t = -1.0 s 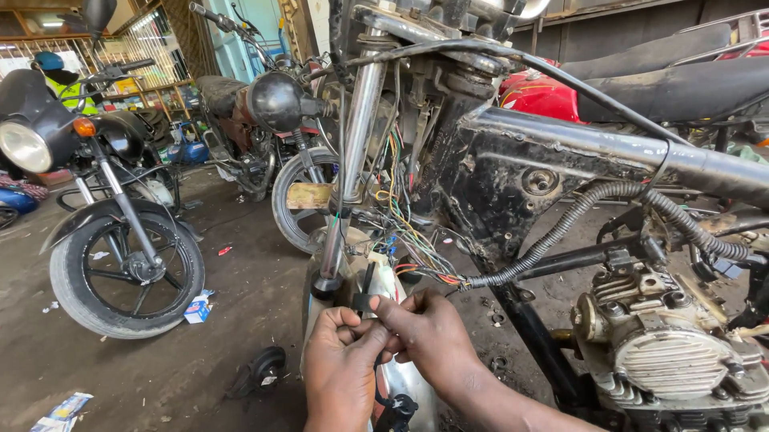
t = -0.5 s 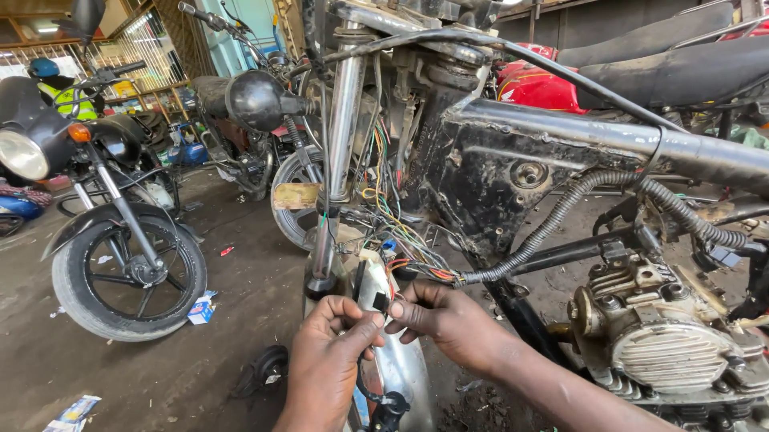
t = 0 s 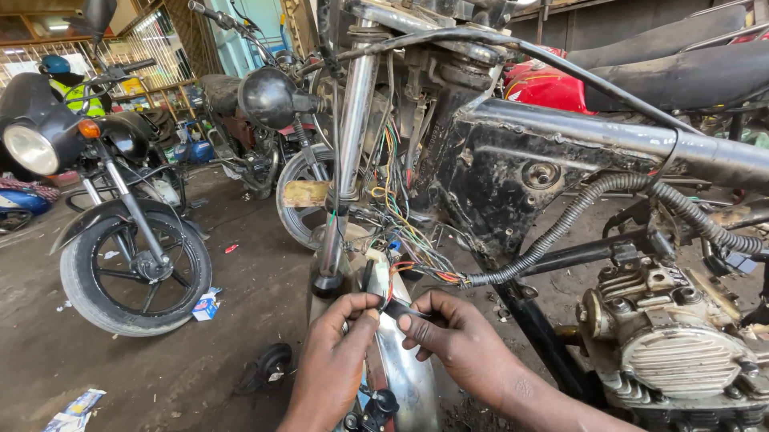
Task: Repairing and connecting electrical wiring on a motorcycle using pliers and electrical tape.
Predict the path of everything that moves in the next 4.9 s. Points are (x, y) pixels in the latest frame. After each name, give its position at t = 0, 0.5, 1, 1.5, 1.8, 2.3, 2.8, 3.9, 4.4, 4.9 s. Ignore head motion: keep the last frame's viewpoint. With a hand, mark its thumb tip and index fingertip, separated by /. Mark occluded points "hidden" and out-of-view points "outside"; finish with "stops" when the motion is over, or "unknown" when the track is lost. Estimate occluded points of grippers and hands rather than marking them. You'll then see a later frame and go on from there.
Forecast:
roll of black electrical tape: (415, 316) (402, 314) (363, 298) (397, 292) (412, 306) (423, 312) (383, 323) (391, 307) (413, 303) (410, 314)
black sleeved wiring cable with connector: (374, 319) (373, 321) (372, 345) (365, 309) (377, 320) (390, 311) (369, 346) (393, 352) (383, 323) (378, 322)
left hand: (372, 314)/(383, 307) (375, 314)/(377, 307) (385, 321)/(380, 319) (387, 322)/(393, 326) (375, 308)/(378, 316) (384, 317)/(387, 301) (374, 326)/(383, 314) (404, 327)/(372, 295) (385, 303)/(391, 291) (387, 300)/(386, 302)
right hand: (399, 320)/(406, 325) (395, 335)/(406, 334) (389, 315)/(381, 305) (372, 298)/(386, 305) (389, 319)/(396, 325) (402, 322)/(416, 324) (383, 359)/(373, 334) (379, 307)/(391, 309) (405, 328)/(420, 327) (397, 338)/(394, 308)

